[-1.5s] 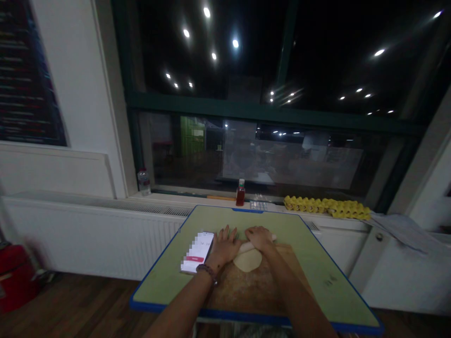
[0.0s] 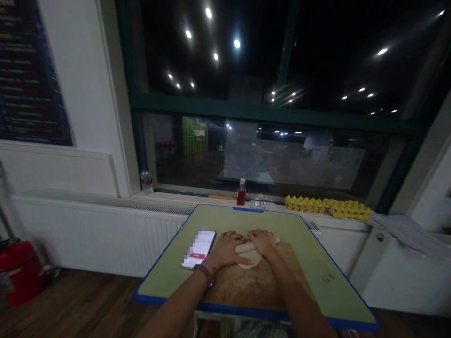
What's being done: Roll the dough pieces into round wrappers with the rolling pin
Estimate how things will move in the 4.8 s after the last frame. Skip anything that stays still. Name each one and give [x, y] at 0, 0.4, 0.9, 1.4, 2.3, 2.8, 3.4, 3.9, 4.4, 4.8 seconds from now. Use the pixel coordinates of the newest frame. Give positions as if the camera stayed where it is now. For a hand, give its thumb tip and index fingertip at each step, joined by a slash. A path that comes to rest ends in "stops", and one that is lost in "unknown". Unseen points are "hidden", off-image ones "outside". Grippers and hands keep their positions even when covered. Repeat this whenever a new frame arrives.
left hand: [251, 266]/[248, 243] [253, 269]/[249, 245] [254, 277]/[253, 245] [250, 276]/[251, 247] [240, 237]/[238, 231] [240, 240]/[240, 234] [238, 233]/[235, 222] [242, 245]/[244, 236] [238, 235]/[237, 222] [242, 244]/[243, 236]
right hand: [251, 234]/[251, 237] [252, 237]/[253, 235] [255, 239]/[255, 244] [259, 241]/[257, 243] [257, 239]/[256, 238] [258, 244]/[255, 238] [255, 237]/[252, 231] [259, 248]/[255, 241] [255, 239]/[250, 234] [259, 248]/[254, 239]

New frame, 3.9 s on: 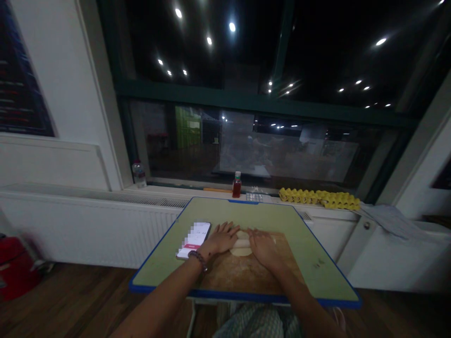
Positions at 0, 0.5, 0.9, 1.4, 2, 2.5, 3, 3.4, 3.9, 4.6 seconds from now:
left hand: [236, 236]/[238, 228] [233, 226]/[231, 214] [237, 235]/[238, 227] [235, 230]/[234, 220] [237, 236]/[238, 225] [238, 233]/[237, 227] [238, 234]/[238, 228] [233, 232]/[228, 221] [230, 228]/[228, 220] [228, 228]/[226, 223]
right hand: [253, 238]/[249, 232] [249, 230]/[245, 226] [253, 238]/[249, 230] [250, 232]/[246, 227] [253, 240]/[249, 233] [249, 237]/[246, 231] [255, 216]/[255, 211] [264, 221]/[265, 218] [262, 223]/[263, 221] [260, 226]/[262, 225]

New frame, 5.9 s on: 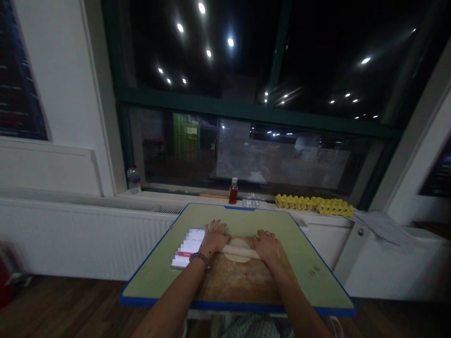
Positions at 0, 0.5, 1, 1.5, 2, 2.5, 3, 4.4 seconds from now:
left hand: [228, 236]/[225, 227] [227, 236]/[224, 229] [227, 241]/[227, 234] [228, 241]/[229, 233] [229, 234]/[225, 224] [227, 222]/[224, 215] [227, 223]/[225, 218] [233, 242]/[231, 236]
right hand: [257, 237]/[259, 235] [259, 236]/[259, 236] [261, 238]/[259, 233] [261, 249]/[258, 241] [260, 238]/[259, 233] [257, 221]/[259, 218] [255, 219]/[256, 217] [257, 244]/[256, 239]

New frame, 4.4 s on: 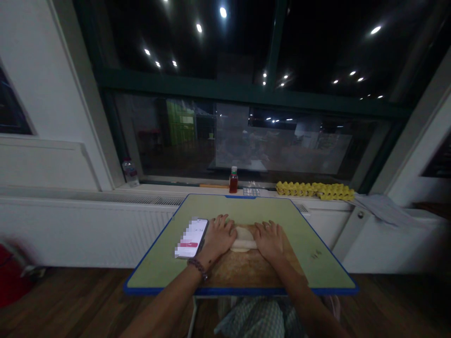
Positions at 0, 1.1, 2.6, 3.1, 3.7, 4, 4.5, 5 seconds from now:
wooden rolling pin: [244, 244] [244, 243] [243, 235] [242, 235] [242, 238] stops
left hand: [234, 230]/[233, 224] [233, 231]/[235, 223] [230, 216]/[228, 209] [231, 219]/[227, 215] [234, 223]/[229, 220] [234, 223]/[229, 219] [233, 225]/[229, 222] [235, 226]/[231, 223]
right hand: [258, 231]/[257, 226] [258, 232]/[255, 229] [254, 215]/[258, 211] [254, 218]/[258, 214] [255, 223]/[256, 216] [254, 222]/[255, 217] [255, 224]/[254, 217] [256, 225]/[253, 219]

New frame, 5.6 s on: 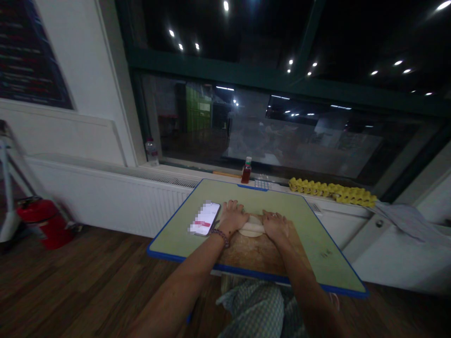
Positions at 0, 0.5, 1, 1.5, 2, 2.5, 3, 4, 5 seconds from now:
wooden rolling pin: [254, 227] [253, 226] [252, 227] [252, 227] [251, 229] [253, 232] [252, 229] [254, 246] [290, 225]
left hand: [247, 213]/[242, 208] [242, 213]/[241, 204] [244, 214]/[242, 205] [243, 214]/[242, 207] [243, 218]/[244, 209] [244, 221]/[246, 210] [244, 217]/[244, 207] [247, 252]/[250, 238] [247, 234]/[245, 217]
right hand: [266, 218]/[264, 212] [265, 215]/[263, 211] [267, 219]/[264, 211] [264, 220]/[260, 212] [264, 221]/[260, 215] [265, 225]/[262, 218] [263, 222]/[260, 215] [260, 253]/[260, 238] [285, 222]/[281, 226]

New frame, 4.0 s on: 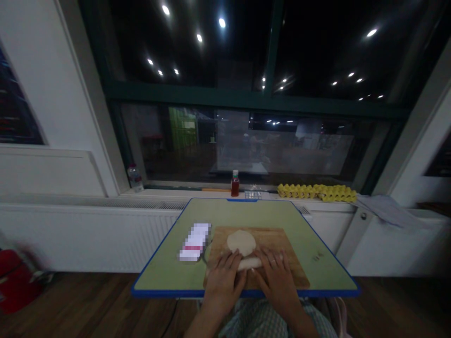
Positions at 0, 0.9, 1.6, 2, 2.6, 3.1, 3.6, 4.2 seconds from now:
wooden rolling pin: [249, 263] [280, 234] [276, 233] stops
flat round dough wrapper: [241, 242] [242, 243] [242, 249] [238, 253] stops
left hand: [242, 271]/[244, 255] [241, 251]/[238, 233] [241, 246]/[236, 241] [229, 253]/[225, 242] [248, 257]/[248, 254] [246, 252]/[246, 250] [252, 252]/[252, 245] [253, 282]/[252, 260]
right hand: [256, 270]/[254, 252] [275, 232]/[273, 236] [271, 233]/[271, 238] [271, 234]/[270, 240] stops

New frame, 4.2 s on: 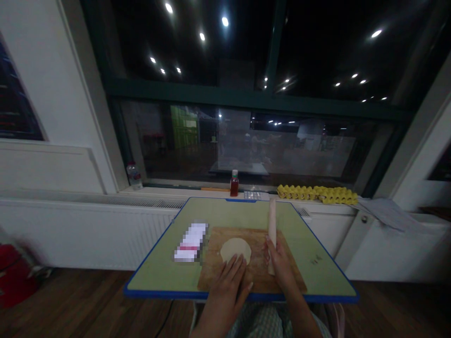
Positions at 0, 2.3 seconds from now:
wooden rolling pin: [272, 236] [243, 251]
left hand: [249, 286]/[249, 262] [234, 235]/[225, 224]
right hand: [267, 237]/[266, 244] [242, 237]/[239, 233]

